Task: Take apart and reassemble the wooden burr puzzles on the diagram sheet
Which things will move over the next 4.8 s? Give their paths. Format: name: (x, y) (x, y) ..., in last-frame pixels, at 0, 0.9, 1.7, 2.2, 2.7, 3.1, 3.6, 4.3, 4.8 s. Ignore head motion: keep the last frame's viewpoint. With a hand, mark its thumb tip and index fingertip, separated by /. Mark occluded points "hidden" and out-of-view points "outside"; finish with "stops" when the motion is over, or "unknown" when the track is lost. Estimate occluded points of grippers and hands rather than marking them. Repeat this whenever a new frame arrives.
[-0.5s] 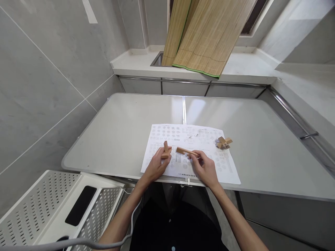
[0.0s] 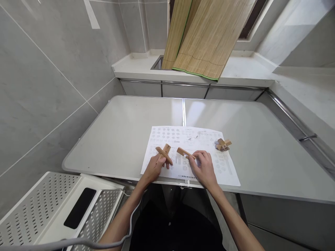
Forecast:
brown notched wooden puzzle slat: (184, 153) (187, 153) (187, 153) (187, 153) (187, 153) (189, 155) (190, 159) (160, 132) (156, 128)
brown slotted wooden puzzle slat: (164, 155) (178, 166) (180, 172) (174, 158) (185, 166) (188, 163) (189, 164) (161, 136) (157, 132)
brown notched wooden puzzle slat: (166, 151) (173, 165) (188, 175) (203, 157) (194, 149) (192, 150) (196, 156) (161, 128) (155, 125)
left hand: (166, 157)/(172, 163) (179, 163)/(174, 178) (179, 162)/(182, 166) (175, 155)/(173, 155) (183, 164)/(177, 165) (186, 160)/(180, 157) (193, 173)/(197, 155) (165, 137)/(160, 129) (162, 132)/(154, 125)
right hand: (191, 157)/(192, 159) (184, 167)/(181, 171) (194, 172)/(190, 176) (210, 159)/(207, 163) (201, 150)/(199, 154) (199, 152)/(194, 150) (200, 152)/(197, 150) stops

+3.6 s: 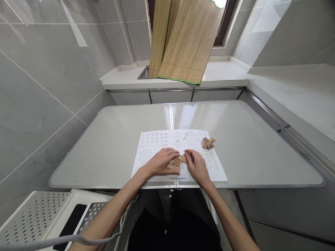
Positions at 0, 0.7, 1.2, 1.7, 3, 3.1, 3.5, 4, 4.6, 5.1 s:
brown notched wooden puzzle slat: (176, 162) (148, 139) (144, 136) (143, 137) (140, 141) stops
brown slotted wooden puzzle slat: (174, 167) (149, 143) (146, 139) (146, 139) (142, 144) stops
brown notched wooden puzzle slat: (182, 158) (149, 135) (144, 132) (142, 133) (139, 137) stops
pale chunky wooden burr puzzle: (208, 144) (208, 144) (208, 144) (208, 144) (192, 148) (191, 149) (165, 162) (161, 166) (163, 165) (159, 161)
left hand: (180, 176)/(184, 157) (154, 144)/(149, 136) (151, 139)/(143, 133) (144, 139)/(137, 134) (143, 155)/(139, 148) (149, 159)/(147, 152) (168, 173)/(168, 158) (165, 178)/(163, 162) (168, 178)/(164, 164) (163, 168)/(161, 159)

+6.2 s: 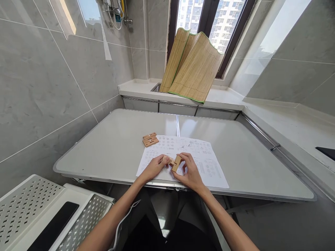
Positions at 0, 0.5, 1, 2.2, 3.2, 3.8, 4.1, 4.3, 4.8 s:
pale chunky wooden burr puzzle: (174, 163) (174, 158) (170, 159) (173, 157) (174, 162) (170, 162) (170, 162) (160, 157) (145, 151)
left hand: (168, 157)/(171, 163) (168, 156)/(169, 158) (170, 159)/(169, 155) (174, 165)/(170, 157) (175, 169)/(171, 155) (176, 169)/(172, 155) (175, 168)/(171, 155) (166, 163)/(160, 150) (152, 153)/(144, 145)
right hand: (175, 170)/(176, 156) (178, 161)/(185, 153) (173, 166)/(177, 155) (185, 156)/(183, 157) (178, 165)/(179, 162) (176, 163)/(175, 165) (180, 158)/(178, 159) stops

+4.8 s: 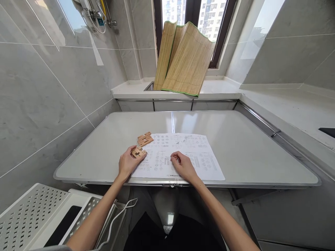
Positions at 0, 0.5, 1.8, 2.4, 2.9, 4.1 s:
brown notched wooden puzzle slat: (145, 139) (145, 139) (145, 139) (145, 139) (146, 138) (178, 147)
brown slotted wooden puzzle slat: (147, 142) (147, 142) (147, 142) (147, 142) (148, 141) (180, 159)
brown notched wooden puzzle slat: (144, 136) (144, 136) (144, 136) (144, 136) (146, 135) (179, 153)
left hand: (145, 154)/(137, 147) (144, 152)/(137, 148) (132, 150)/(130, 154) (142, 145)/(139, 143) (148, 144)/(144, 135) (176, 147)/(172, 150)
right hand: (173, 158)/(171, 159) (172, 159)/(170, 160) (186, 162)/(184, 161) (201, 162)/(202, 153) (201, 161)/(202, 153) (193, 164)/(187, 157)

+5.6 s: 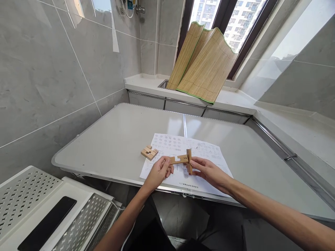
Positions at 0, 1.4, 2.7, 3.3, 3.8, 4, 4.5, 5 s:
brown slotted wooden puzzle slat: (189, 161) (180, 166) (183, 170) (176, 162) (175, 166) (174, 167) (173, 167) (173, 162)
brown notched wooden puzzle slat: (178, 160) (182, 166) (177, 169) (179, 161) (180, 166) (180, 165) (181, 167) (180, 159)
left hand: (171, 159)/(172, 164) (177, 165)/(177, 171) (180, 168)/(179, 175) (172, 160)/(172, 168) (172, 161)/(173, 168) (172, 161)/(171, 169) (173, 162)/(171, 170) (172, 160)/(171, 167)
right hand: (190, 160)/(181, 159) (180, 167)/(174, 160) (180, 166)/(185, 175) (178, 171)/(176, 150) (173, 185)/(173, 151) (173, 185)/(171, 152) (172, 185)/(170, 152) (192, 166)/(184, 154)

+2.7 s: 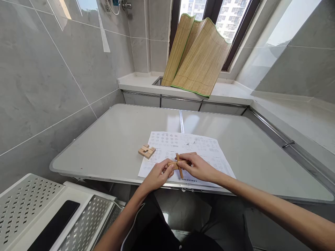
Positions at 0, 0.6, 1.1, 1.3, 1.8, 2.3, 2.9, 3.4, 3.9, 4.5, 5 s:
brown notched wooden puzzle slat: hidden hidden (191, 155) (191, 155) (191, 155) (190, 155) (190, 155) (198, 146) (183, 159) (185, 163) (182, 166)
brown slotted wooden puzzle slat: (180, 166) (172, 159) (172, 163) (171, 164) (170, 164) (170, 159) (174, 161) (178, 164) (180, 167) (179, 170) (183, 164)
brown notched wooden puzzle slat: (174, 165) (176, 158) (176, 162) (176, 162) (177, 163) (176, 155) (180, 161) (182, 162) (176, 166) (177, 166) (184, 165)
left hand: (176, 165)/(176, 171) (168, 158)/(169, 165) (167, 158)/(169, 165) (168, 159)/(168, 166) (169, 159)/(167, 167) (168, 158)/(167, 164) (172, 159)/(172, 165) (178, 166)/(174, 169) (179, 168)/(176, 172) (180, 169)/(177, 173) (180, 171)/(177, 173)
right hand: (176, 162)/(182, 171) (174, 168)/(171, 147) (170, 182)/(168, 149) (169, 182)/(167, 149) (169, 182)/(166, 149) (189, 162)/(180, 150) (195, 157)/(197, 159) (200, 152)/(196, 154) (185, 163)/(189, 162) (184, 166)/(194, 168) (183, 168)/(197, 173)

